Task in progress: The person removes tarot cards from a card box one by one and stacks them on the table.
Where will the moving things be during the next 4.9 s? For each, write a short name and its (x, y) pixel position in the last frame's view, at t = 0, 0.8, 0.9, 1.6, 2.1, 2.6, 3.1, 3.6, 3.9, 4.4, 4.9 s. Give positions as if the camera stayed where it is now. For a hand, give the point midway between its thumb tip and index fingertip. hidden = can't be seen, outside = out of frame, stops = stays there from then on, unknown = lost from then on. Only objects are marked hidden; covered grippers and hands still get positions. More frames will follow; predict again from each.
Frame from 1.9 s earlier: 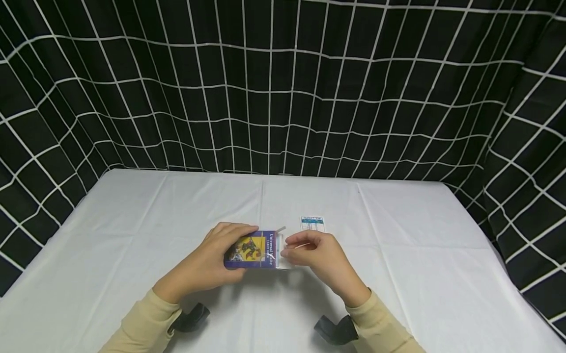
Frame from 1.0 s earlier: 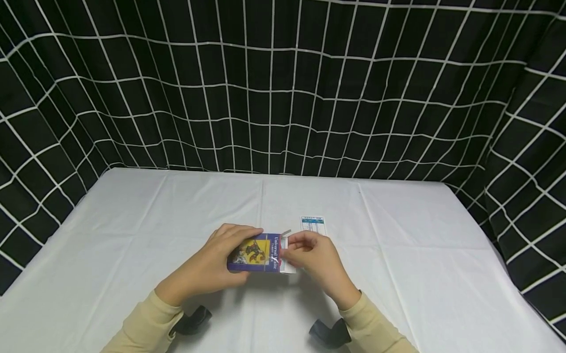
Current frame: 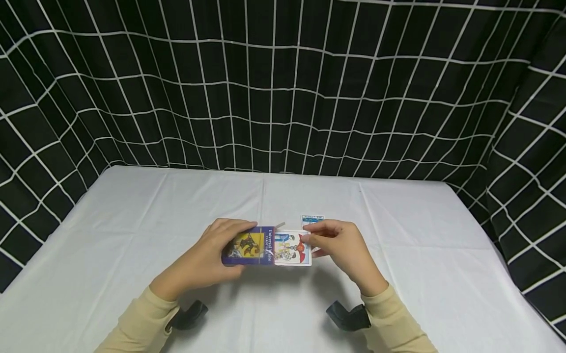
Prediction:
tarot card with two figures and red wings (Two of Cups): (291, 248) (296, 244) (296, 243) (308, 231) (316, 218) (322, 219) (314, 224) (319, 223) (318, 226) (315, 232) (314, 233)
right hand: (313, 229) (326, 224) (328, 224) (342, 216) (350, 211) (347, 225) (337, 237) (338, 237) (335, 239) (334, 244) (335, 247)

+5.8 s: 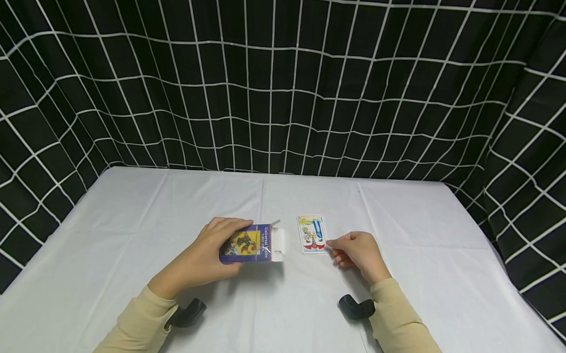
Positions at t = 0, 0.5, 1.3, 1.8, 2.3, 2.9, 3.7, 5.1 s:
right hand: (338, 238) (325, 222) (323, 220) (325, 216) (319, 216) (299, 233) (291, 239) (319, 228)

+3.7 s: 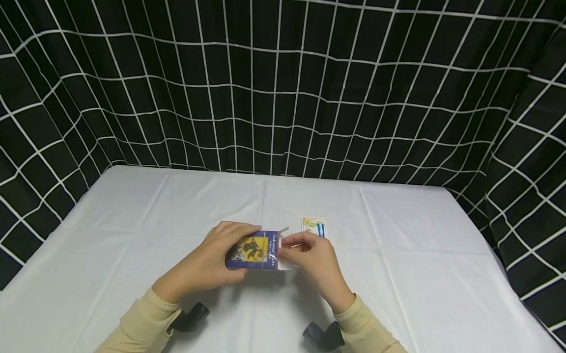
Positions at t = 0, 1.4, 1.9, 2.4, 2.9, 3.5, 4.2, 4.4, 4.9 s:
tarot card with blue and red figure (Hanged Man): hidden (293, 248) (304, 245) (308, 238) (313, 228) (316, 225) (317, 231) stops
right hand: (292, 241) (321, 231) (334, 228) (341, 228) (343, 227) (336, 237) (333, 241) (333, 243) (334, 248)

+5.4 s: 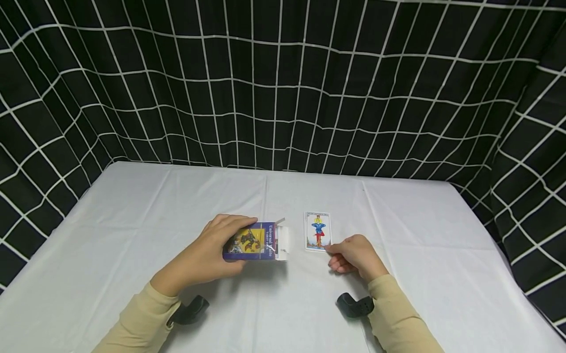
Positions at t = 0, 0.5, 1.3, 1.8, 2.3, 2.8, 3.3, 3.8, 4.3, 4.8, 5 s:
right hand: (337, 245) (336, 245) (331, 215) (325, 219) (326, 219) (325, 208) (314, 221) (296, 233) (292, 234) (300, 230) (304, 230)

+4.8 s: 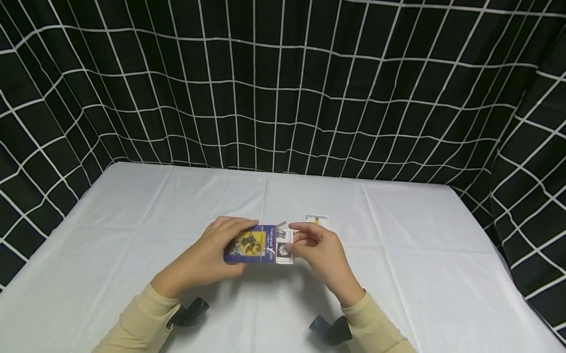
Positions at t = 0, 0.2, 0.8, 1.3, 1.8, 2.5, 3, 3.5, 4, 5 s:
tarot card with horseman and black flag (Death): (284, 246) (286, 246) (291, 247) (296, 248) (298, 250) (302, 248) (307, 245) (318, 227) (318, 218) (319, 231)
right hand: (300, 232) (304, 232) (316, 231) (326, 233) (328, 233) (337, 243) (340, 243) (348, 233) (342, 233) (335, 242)

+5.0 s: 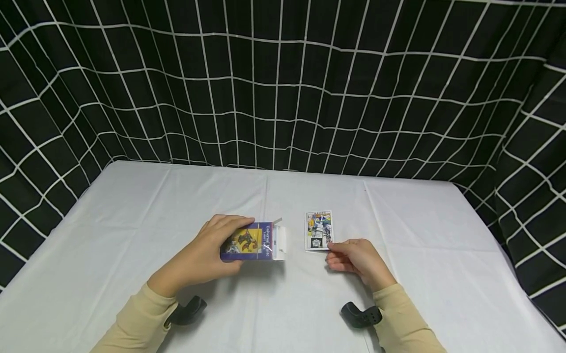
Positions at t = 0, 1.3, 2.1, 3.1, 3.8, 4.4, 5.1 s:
purple tarot card box: (247, 241) (249, 242) (252, 245) (250, 244) (251, 245) (247, 256) hidden
left hand: (263, 236) (265, 237) (268, 239) (267, 238) (268, 239) (266, 247) unknown
right hand: (336, 241) (337, 246) (331, 221) (328, 212) (311, 232) (299, 244) (294, 249)

